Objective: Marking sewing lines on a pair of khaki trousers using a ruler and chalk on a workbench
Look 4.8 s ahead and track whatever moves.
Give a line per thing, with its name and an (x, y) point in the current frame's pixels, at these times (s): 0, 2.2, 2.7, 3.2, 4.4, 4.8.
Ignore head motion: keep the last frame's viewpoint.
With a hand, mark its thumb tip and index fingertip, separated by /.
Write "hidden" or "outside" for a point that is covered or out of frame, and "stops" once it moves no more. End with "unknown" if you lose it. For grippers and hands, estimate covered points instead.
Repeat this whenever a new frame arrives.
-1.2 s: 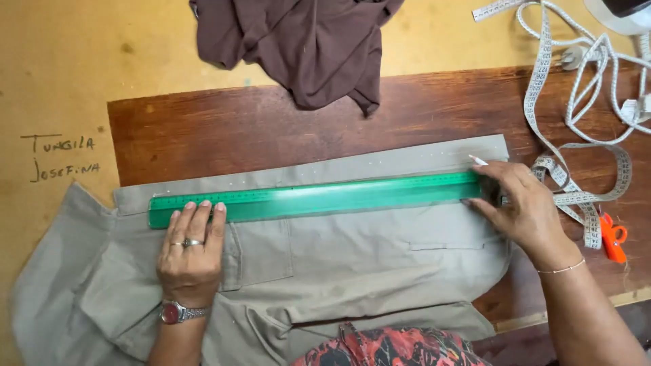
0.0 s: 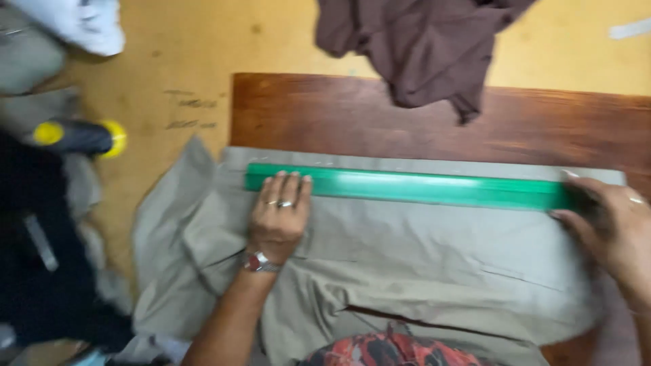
green plastic ruler: (417, 188) (417, 186) (413, 185) (400, 186) (395, 194) (416, 268)
white chalk pencil: (573, 176) (571, 179) (570, 179) (573, 180) (570, 183) (513, 288)
left hand: (302, 193)/(308, 179) (294, 191)/(306, 178) (295, 192)/(310, 178) (308, 193)/(320, 180) (289, 192)/(293, 187) (353, 237)/(355, 235)
right hand: (556, 215)/(571, 179) (554, 208)/(565, 182) (552, 212)/(569, 181) (552, 215)/(572, 182) (546, 234)/(569, 188) outside/(518, 292)

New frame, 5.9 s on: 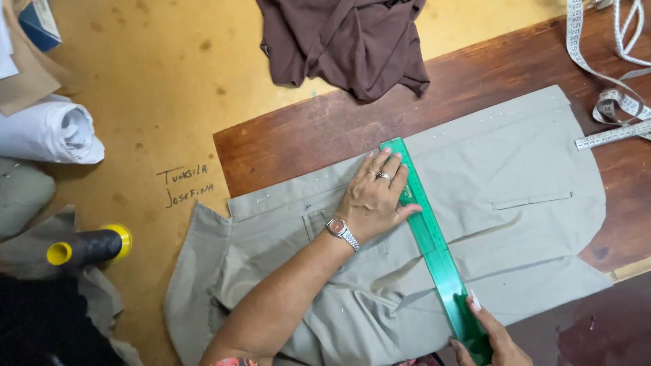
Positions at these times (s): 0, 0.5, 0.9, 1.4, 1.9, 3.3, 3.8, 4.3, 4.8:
green plastic ruler: (435, 249) (429, 244) (426, 235) (424, 232) (423, 232) (449, 215) (404, 194) (400, 170) (400, 166)
white chalk pencil: (476, 302) (583, 314) (434, 144) (429, 148) (428, 148) (541, 182) (530, 144) (523, 123) (546, 109)
left hand: (421, 210)/(405, 168) (420, 213)/(404, 166) (420, 219)/(404, 164) (420, 217)/(404, 164) (419, 218)/(404, 164) (455, 225)/(461, 210) (393, 204)/(395, 203) (381, 171)/(382, 173) (393, 172)/(401, 162)
right hand: (456, 335)/(475, 294) (596, 324)/(581, 298) (435, 140)/(434, 141) (429, 143)/(433, 144) (429, 142)/(432, 144) (571, 224)/(549, 191) (535, 163)/(532, 156) (528, 150)/(519, 134) (537, 125)/(543, 120)

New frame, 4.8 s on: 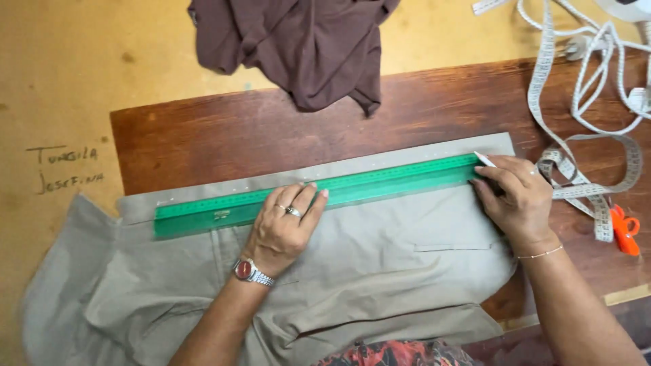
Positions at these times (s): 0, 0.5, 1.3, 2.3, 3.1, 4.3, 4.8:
green plastic ruler: (328, 192) (325, 190) (327, 192) (322, 192) (312, 207) (318, 193) (324, 192)
white chalk pencil: (486, 161) (482, 158) (483, 155) (369, 168) (489, 163) (475, 161) (486, 151)
left hand: (313, 202)/(325, 193) (314, 199)/(329, 192) (310, 201)/(323, 195) (318, 204)/(323, 195) (315, 212)/(320, 206) (319, 200)/(323, 195) (322, 202)/(334, 196)
right hand: (474, 174)/(480, 171) (474, 169)/(476, 167) (473, 178)/(481, 164) (367, 166)/(367, 162) (513, 174)/(490, 176) (479, 171)/(473, 171) (495, 162)/(491, 153)

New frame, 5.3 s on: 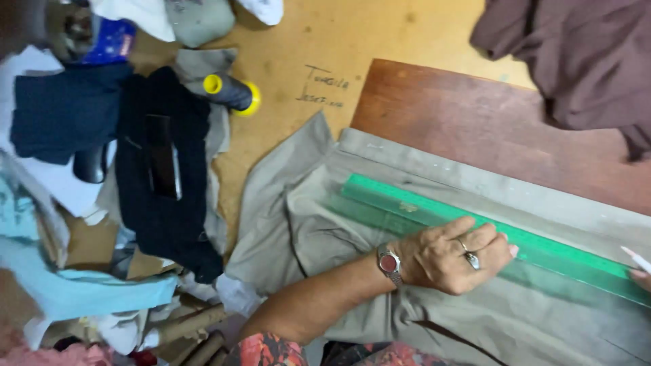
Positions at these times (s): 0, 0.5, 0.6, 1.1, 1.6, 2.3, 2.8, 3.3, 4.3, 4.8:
green plastic ruler: (498, 241) (485, 210) (484, 209) (517, 217) (518, 214) (491, 204) (517, 213) (521, 211) (488, 199) (493, 211)
white chalk pencil: outside (615, 242) (613, 241) (631, 248) (630, 238) (635, 235) (629, 236) (624, 218) hidden hidden
left hand: (509, 245)/(504, 245) (400, 180)/(406, 176) (399, 179)/(406, 175) (400, 182)/(409, 177) (399, 180)/(410, 176) (401, 178)/(408, 174) (402, 180)/(408, 176) (400, 180)/(410, 175) (400, 176)/(400, 175) (401, 177)/(402, 174)

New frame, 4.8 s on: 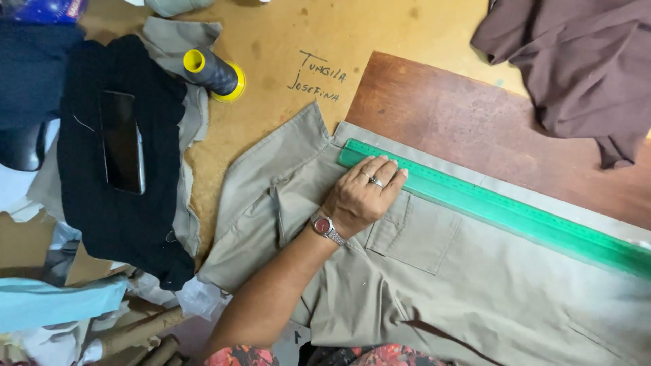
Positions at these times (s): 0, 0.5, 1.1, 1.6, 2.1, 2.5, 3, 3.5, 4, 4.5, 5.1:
green plastic ruler: (493, 208) outside (359, 306) (308, 244) (312, 233) (308, 231) (308, 230) (307, 232) (316, 237) (321, 237) (335, 248)
white chalk pencil: hidden hidden (396, 314) (384, 268) (381, 147) (378, 139) (377, 139) (389, 163) (392, 147) (389, 144) (442, 234)
left hand: (402, 173)/(403, 170) (406, 327)/(417, 313) (344, 302)/(322, 241) (334, 198)/(327, 158) (334, 195)/(330, 158) (331, 195)/(328, 158) (330, 195)/(328, 158) (328, 196)/(326, 160) (338, 203)/(337, 168) (341, 204)/(341, 167) (349, 225)/(348, 186)

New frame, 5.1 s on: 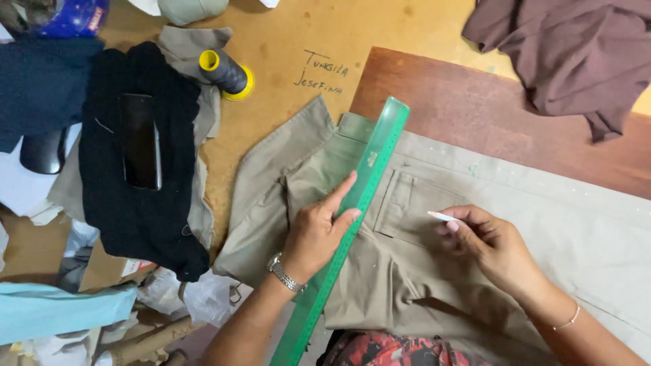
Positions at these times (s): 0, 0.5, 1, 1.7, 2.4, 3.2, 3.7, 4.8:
green plastic ruler: (343, 234) (377, 247) (375, 247) (377, 247) (386, 258) (386, 256) (383, 257) (441, 303)
white chalk pencil: (444, 217) (451, 182) (436, 153) (455, 200) (482, 188) (450, 151) (460, 221) (533, 254)
left hand: (355, 211)/(352, 174) (390, 221)/(392, 185) (391, 219)/(394, 182) (389, 222)/(392, 186) (398, 229)/(401, 194) (401, 230)/(405, 194) (394, 228)/(397, 193) (458, 262)/(460, 219)
right hand: (451, 224)/(439, 217) (453, 196)/(454, 182) (438, 166)/(443, 154) (457, 215)/(455, 193) (476, 189)/(474, 181) (454, 163)/(461, 156) (459, 229)/(464, 222) (532, 265)/(525, 248)

